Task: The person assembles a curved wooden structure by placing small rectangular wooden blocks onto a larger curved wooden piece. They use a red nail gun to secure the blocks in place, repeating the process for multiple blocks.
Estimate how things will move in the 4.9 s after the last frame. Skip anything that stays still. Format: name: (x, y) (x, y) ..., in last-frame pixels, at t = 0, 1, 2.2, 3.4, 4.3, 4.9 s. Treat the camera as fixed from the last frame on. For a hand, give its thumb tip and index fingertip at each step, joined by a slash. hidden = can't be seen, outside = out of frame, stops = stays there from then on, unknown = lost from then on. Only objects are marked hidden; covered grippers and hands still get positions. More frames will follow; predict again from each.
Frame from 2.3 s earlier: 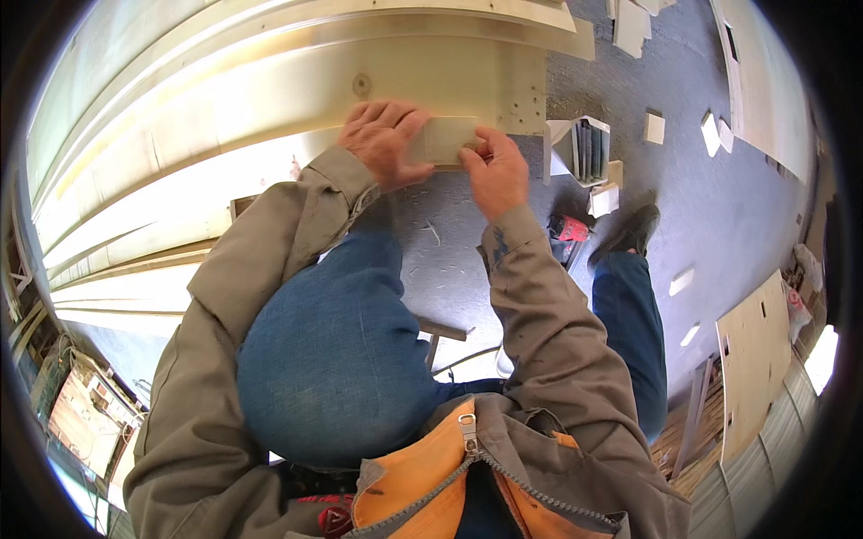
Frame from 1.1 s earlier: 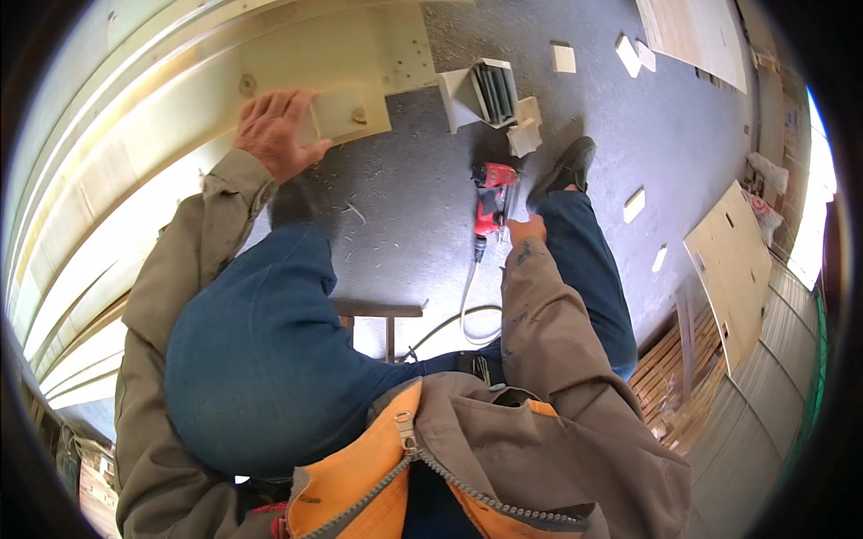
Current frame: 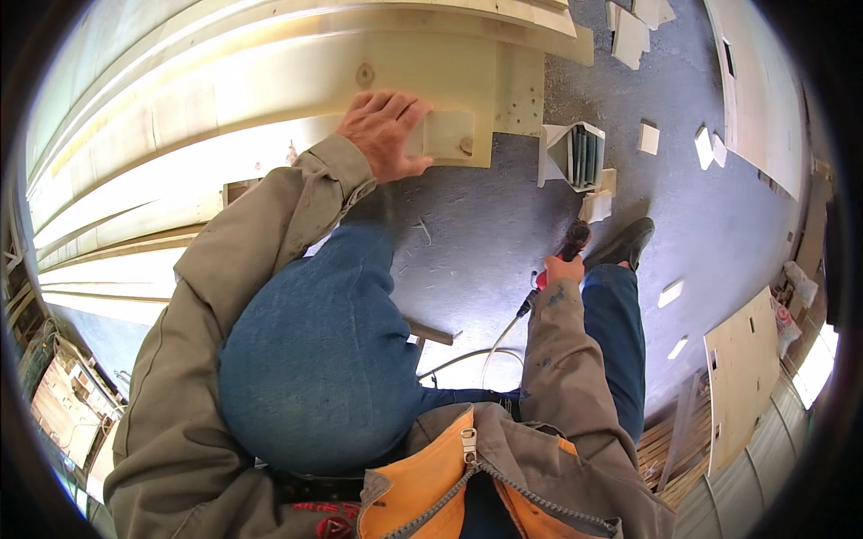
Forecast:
red nail gun: (568, 251) (416, 163) (414, 157) (426, 161) (425, 119) (427, 109)
right hand: (549, 258)/(561, 252) (424, 246)/(438, 217) (414, 239)/(427, 209) (423, 251)/(434, 225) (422, 207)/(432, 179) (419, 203)/(430, 172)

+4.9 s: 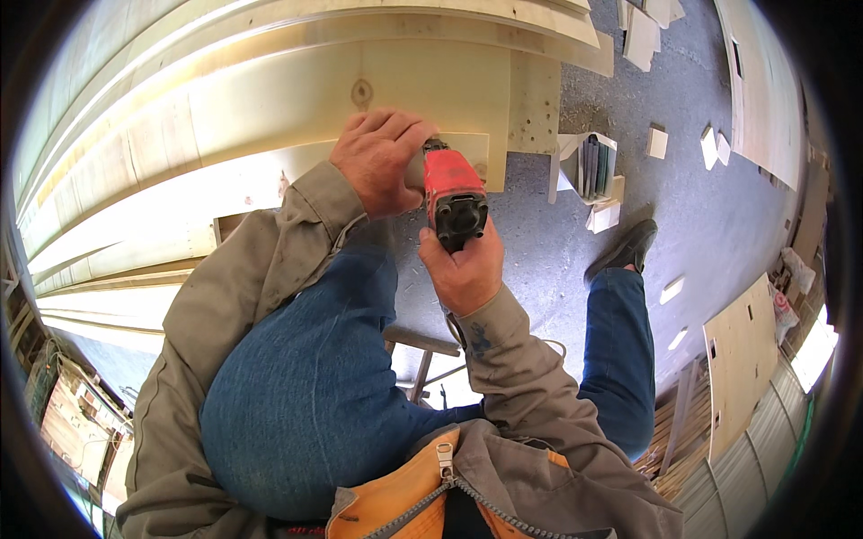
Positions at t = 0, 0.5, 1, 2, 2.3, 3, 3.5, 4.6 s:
red nail gun: (454, 195) (450, 194) (455, 200) (446, 223) (448, 222) (450, 213) stops
long narrow wooden strip: (263, 178) (264, 178) (261, 180) (392, 167) stops
left hand: (411, 183)/(430, 131) (418, 184)/(432, 133) (422, 179)/(434, 131) (464, 142)/(489, 140) (459, 141)/(486, 138) (456, 138)/(485, 139) (441, 136)/(486, 138) (431, 126)/(487, 139)
right hand: (425, 238)/(435, 204) (425, 240)/(437, 200) (425, 244)/(435, 209) (420, 271)/(435, 228) (420, 268)/(433, 226) (420, 261)/(430, 220) stops

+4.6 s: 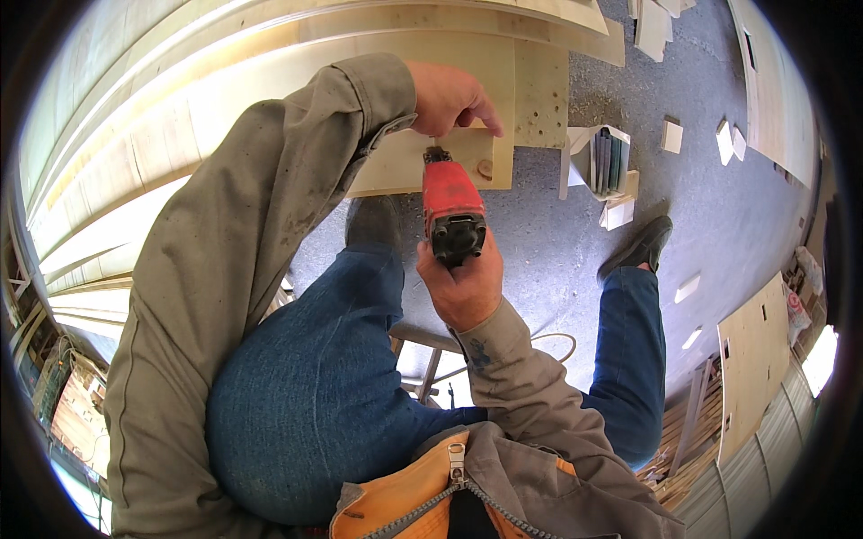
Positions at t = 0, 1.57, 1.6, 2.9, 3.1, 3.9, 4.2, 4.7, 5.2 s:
red nail gun: (453, 209) (449, 220) (449, 220) (449, 220) (449, 220) (450, 219) (452, 218) (460, 231) (459, 232)
right hand: (423, 259)/(436, 215) (421, 268)/(440, 216) (421, 269)/(440, 216) (420, 270)/(441, 216) (420, 271)/(441, 217) (422, 270)/(438, 219) (425, 266)/(440, 218) (427, 275)/(437, 240) (425, 278)/(435, 245)

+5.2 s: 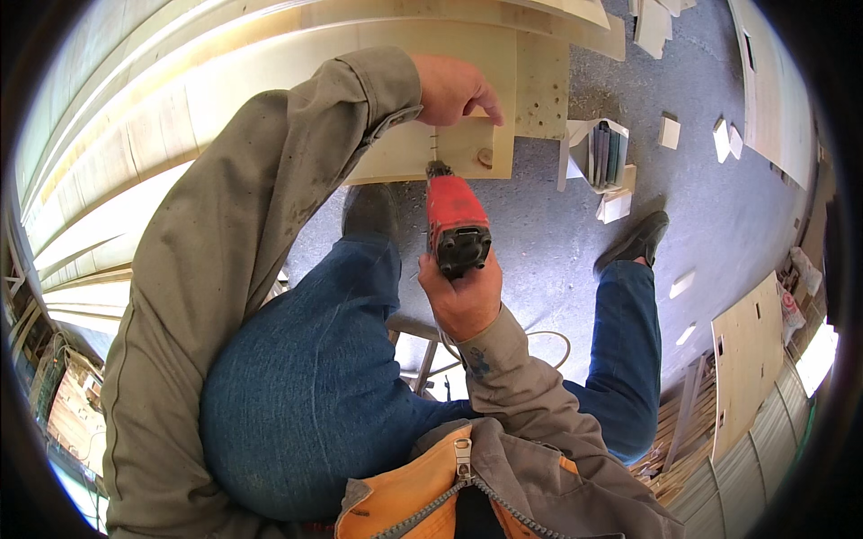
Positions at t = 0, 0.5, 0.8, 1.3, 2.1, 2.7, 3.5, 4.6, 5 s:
red nail gun: (457, 221) (459, 218) (458, 219) (459, 216) (465, 236) (472, 236) (467, 192) (460, 185) (455, 182)
right hand: (423, 268)/(433, 234) (422, 264)/(434, 228) (423, 265)/(435, 229) (427, 263)/(438, 224) (432, 281)/(443, 245) (439, 279)/(450, 246) (430, 239)/(442, 202) (429, 238)/(439, 196) (424, 235)/(436, 191)

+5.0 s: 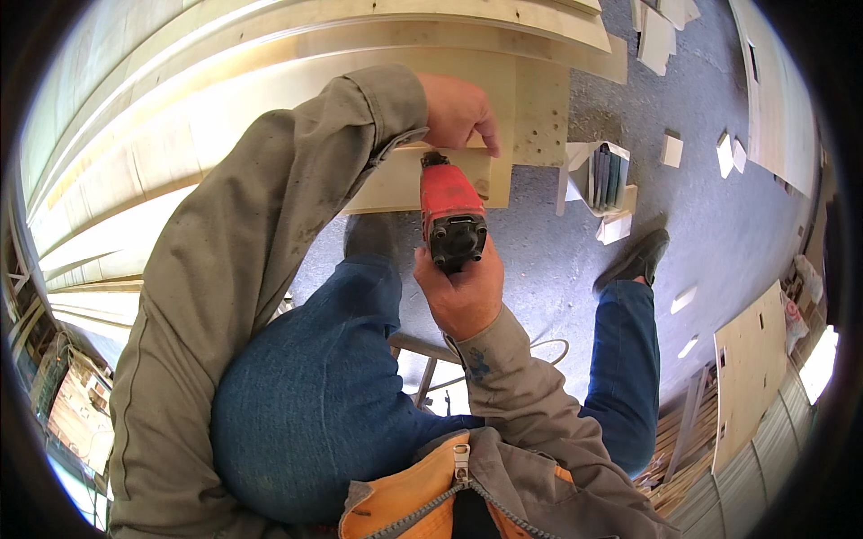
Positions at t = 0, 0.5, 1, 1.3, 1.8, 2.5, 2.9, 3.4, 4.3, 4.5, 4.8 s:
red nail gun: (453, 213) (455, 214) (454, 213) (457, 212) (465, 212) (465, 212) (481, 258) (501, 277) (521, 306) (518, 305) (522, 299)
small wooden block with a knot: (469, 166) (471, 167) (471, 167) (471, 165) (473, 163) (472, 163) (462, 173) (464, 169) (466, 193) (466, 190) (467, 179)
long narrow wooden strip: (391, 182) (391, 182) (391, 182) (391, 182) (391, 182) (391, 182) (391, 182) (391, 182) (236, 224) (234, 221) (236, 215)
left hand: (453, 142)/(490, 152) (456, 136)/(492, 151) (455, 132)/(494, 151) (457, 133)/(493, 150) (459, 135)/(494, 150) (455, 134)/(493, 150) (458, 132)/(498, 146) (442, 134)/(467, 102) (352, 209)/(374, 172) (350, 206)/(373, 167) (353, 198)/(373, 160)
right hand: (422, 264)/(434, 222) (424, 265)/(434, 225) (423, 264)/(435, 222) (425, 260)/(437, 219) (431, 256)/(440, 220) (429, 257)/(441, 220) (451, 299)/(458, 270) (471, 314)/(481, 289) (491, 334)/(503, 312) (488, 334)/(500, 311) (492, 326)/(503, 305)

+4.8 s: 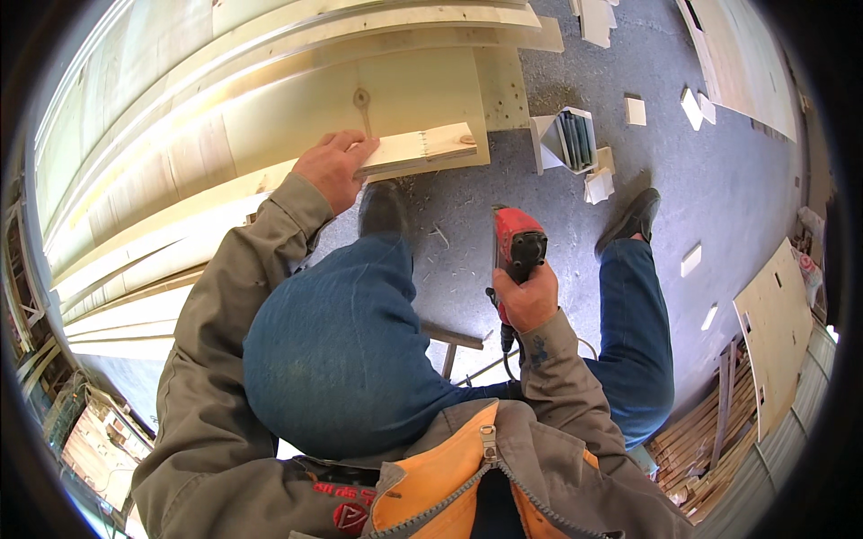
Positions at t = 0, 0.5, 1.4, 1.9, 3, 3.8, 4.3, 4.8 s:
red nail gun: (519, 244) (520, 241) (516, 239) (512, 226) (436, 164) (435, 151) (441, 149) (442, 148)
small wooden block with a knot: (450, 141) (447, 131) (441, 118) stops
long narrow wooden strip: (267, 183) (259, 177) (236, 157) (264, 148) (268, 146) stops
left hand: (362, 174)/(375, 140) (359, 165)/(356, 143) (339, 134)/(327, 112) (357, 161)/(370, 129) (367, 165)/(376, 123) stops
right hand: (497, 273)/(504, 254) (499, 269)/(505, 255) (498, 266)/(504, 253) (490, 259)/(498, 245) (416, 205)/(426, 173) (413, 189)/(421, 156) stops

